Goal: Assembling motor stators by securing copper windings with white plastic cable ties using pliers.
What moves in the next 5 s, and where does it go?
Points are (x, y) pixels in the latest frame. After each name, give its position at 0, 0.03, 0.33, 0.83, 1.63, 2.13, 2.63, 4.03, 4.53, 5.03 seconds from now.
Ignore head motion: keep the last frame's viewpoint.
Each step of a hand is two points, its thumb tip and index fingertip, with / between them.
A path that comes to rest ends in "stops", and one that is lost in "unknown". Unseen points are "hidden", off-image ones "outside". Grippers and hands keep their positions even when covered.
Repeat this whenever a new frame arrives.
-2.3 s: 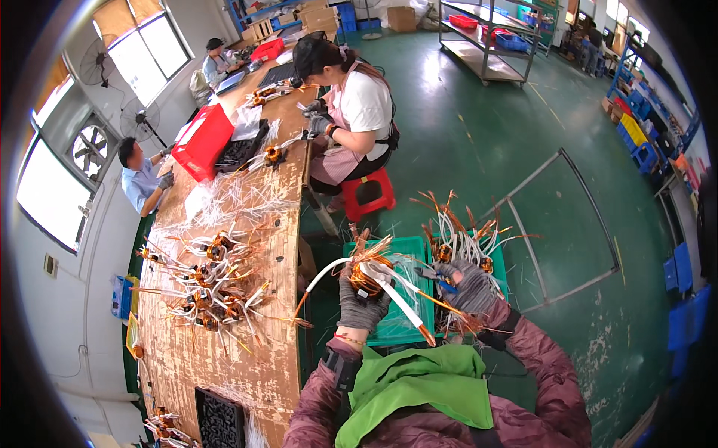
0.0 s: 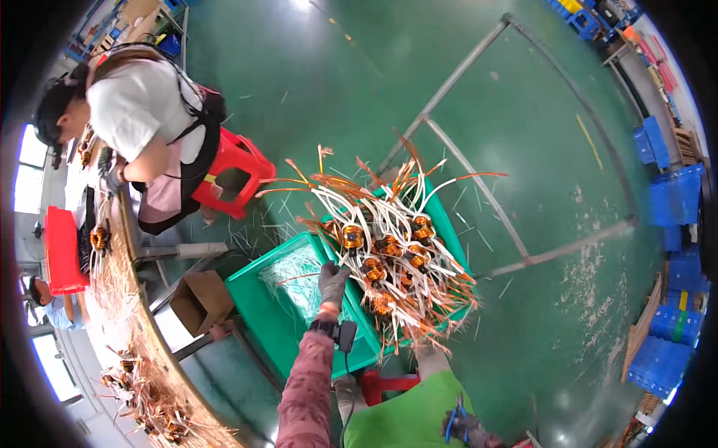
blue-handled cutting pliers: (458, 417) (463, 416) (475, 410) (455, 411) outside outside outside outside outside outside
copper coil with white-sleeved leads: (352, 236) (352, 236) (362, 234) (362, 272) outside outside outside outside outside outside
left hand: (352, 269)/(340, 263) (359, 261)/(344, 255) (371, 238)/(352, 234) (366, 287)/(347, 267) outside outside outside/(156, 444) outside outside outside
right hand: (458, 421)/(451, 415) (465, 420)/(456, 413) (469, 407)/(461, 405) (452, 411)/(445, 407) outside outside outside outside outside outside

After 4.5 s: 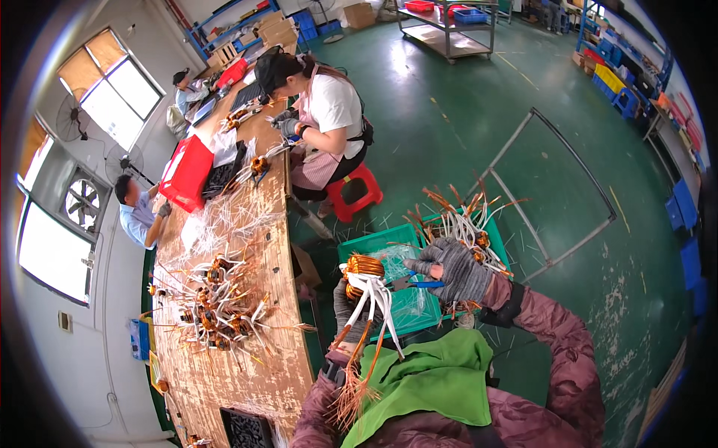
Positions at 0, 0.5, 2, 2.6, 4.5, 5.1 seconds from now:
blue-handled cutting pliers: (413, 282) (418, 277) (418, 267) (414, 270) (457, 319) (489, 363)
left hand: (339, 280)/(360, 269) (345, 277)/(364, 269) (355, 273)/(370, 268) (352, 274)/(370, 267) (205, 305)/(201, 299) (435, 291)/(436, 293)
right hand: (429, 289)/(408, 263) (430, 280)/(411, 259) (434, 268)/(415, 247) (428, 273)/(412, 250) (451, 329)/(457, 318) (483, 368)/(484, 368)

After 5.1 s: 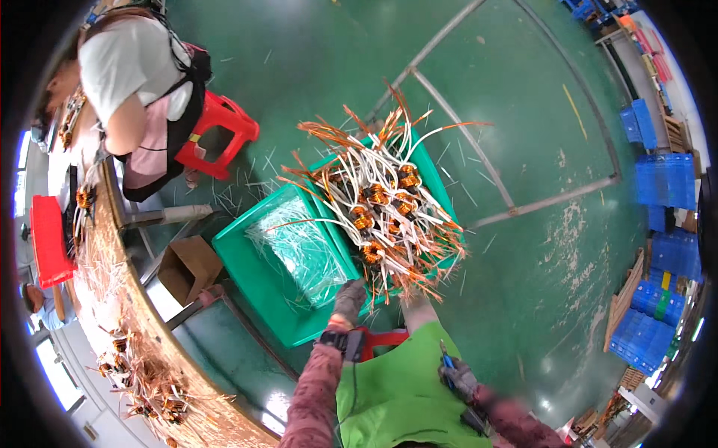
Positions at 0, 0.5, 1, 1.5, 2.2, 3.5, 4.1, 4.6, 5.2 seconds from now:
blue-handled cutting pliers: (447, 360) (464, 365) (432, 341) (334, 416) (332, 406) (255, 442) (267, 423) (288, 425) (293, 417)
copper coil with white-sleeved leads: (371, 253) (375, 252) (326, 320) (246, 437) (263, 446) (197, 426) (208, 429) (203, 411) (219, 415)
left hand: (356, 283)/(358, 281) (373, 254)/(370, 256) (338, 325)/(315, 311) (274, 439)/(231, 418) outside/(246, 425) (183, 432)/(195, 415) (197, 433)/(205, 420) (188, 419)/(196, 397) (202, 419)/(212, 399)
right hand: (441, 371)/(442, 364) (460, 374)/(457, 367) (428, 355)/(428, 338) (343, 414)/(301, 409) (341, 408)/(305, 398) (286, 439)/(225, 438) (287, 427)/(241, 416) (302, 421)/(267, 422) (297, 418)/(272, 411)

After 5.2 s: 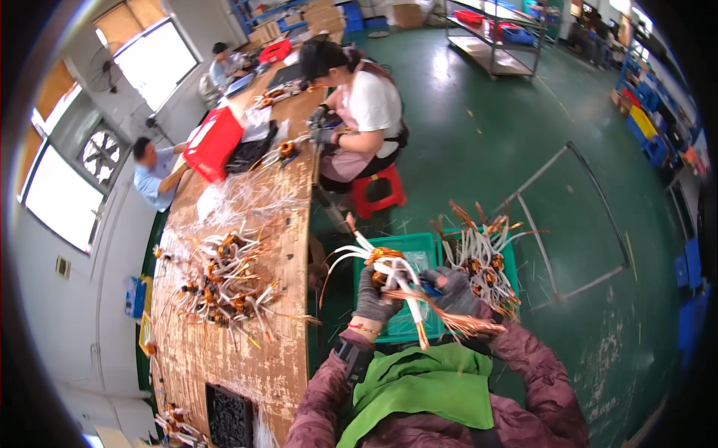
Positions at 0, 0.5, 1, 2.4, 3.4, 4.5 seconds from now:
blue-handled cutting pliers: (429, 288) (464, 320) (460, 336) (487, 390) hidden (452, 275)
copper coil with white-sleeved leads: (386, 267) (258, 275) hidden hidden hidden hidden
copper coil with white-sleeved leads: hidden hidden hidden (455, 283) (394, 301) (340, 230)
left hand: (370, 263)/(388, 258) (262, 277)/(262, 274) (213, 327)/(206, 312) (463, 285)/(447, 283) (396, 321)/(389, 292) (325, 235)/(339, 225)
right hand: (428, 293)/(423, 276) (459, 324)/(459, 313) (456, 342)/(464, 331) (484, 395)/(484, 391) (452, 304)/(446, 278) (458, 287)/(457, 265)

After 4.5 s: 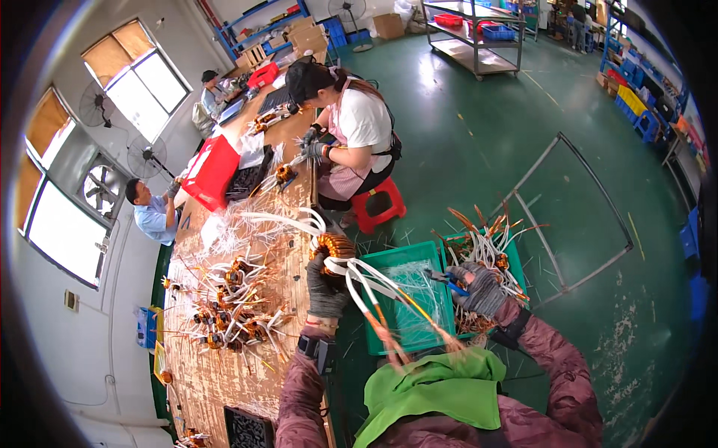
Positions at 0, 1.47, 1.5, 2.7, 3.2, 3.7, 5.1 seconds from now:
blue-handled cutting pliers: (448, 281) (435, 287) (439, 285) (463, 312) (458, 330) (481, 377) (485, 343)
copper coil with white-sleeved leads: (333, 251) (383, 276) (382, 275) (265, 296) hidden hidden hidden
copper coil with white-sleeved leads: (478, 266) (478, 266) (478, 266) (478, 266) (478, 266) (478, 266) (440, 290)
left hand: (320, 257)/(332, 246) (365, 273)/(381, 269) (361, 273)/(378, 270) (265, 300)/(270, 296) (210, 292)/(211, 290) (443, 272)/(441, 274) (436, 311)/(426, 295)
right hand: (456, 292)/(451, 271) (440, 297)/(434, 279) (441, 297)/(435, 277) (463, 317)/(459, 306) (461, 340)/(463, 330) (478, 384)/(482, 378) (482, 349)/(488, 335)

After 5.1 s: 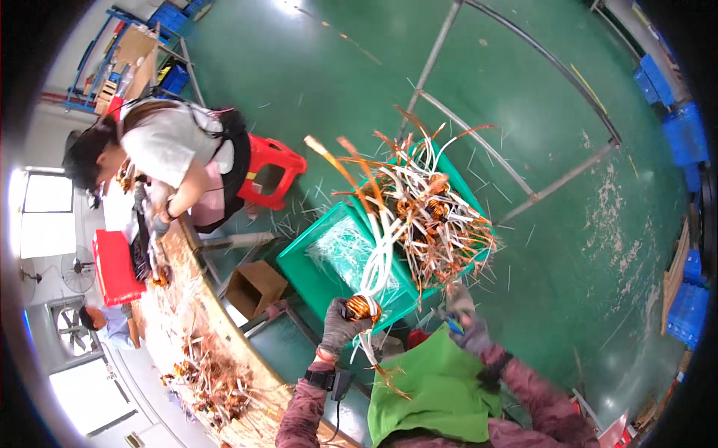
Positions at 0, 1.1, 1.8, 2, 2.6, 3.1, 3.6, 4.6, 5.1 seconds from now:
blue-handled cutting pliers: (452, 324) (380, 375) (366, 348) (337, 354) (325, 373) (327, 373) (339, 373) (336, 376) (370, 344)
copper coil with white-sleeved leads: (361, 309) outside (200, 404) (214, 393) (259, 399) (270, 403) (287, 367) (290, 393) (247, 418)
left hand: (373, 324)/(353, 305) (336, 424)/(312, 395) (201, 386)/(200, 354) (207, 372)/(216, 349) (244, 375)/(253, 358) (252, 374)/(276, 353) (267, 348)/(284, 331) (268, 368)/(284, 350) (252, 395)/(256, 375)
right hand: (450, 332)/(453, 313) (378, 371)/(345, 365) (383, 351)/(358, 339) (356, 358)/(326, 341) (339, 376)/(302, 359) (338, 374)/(311, 362) (362, 377)/(333, 363) (358, 377)/(329, 355) (369, 351)/(361, 341)

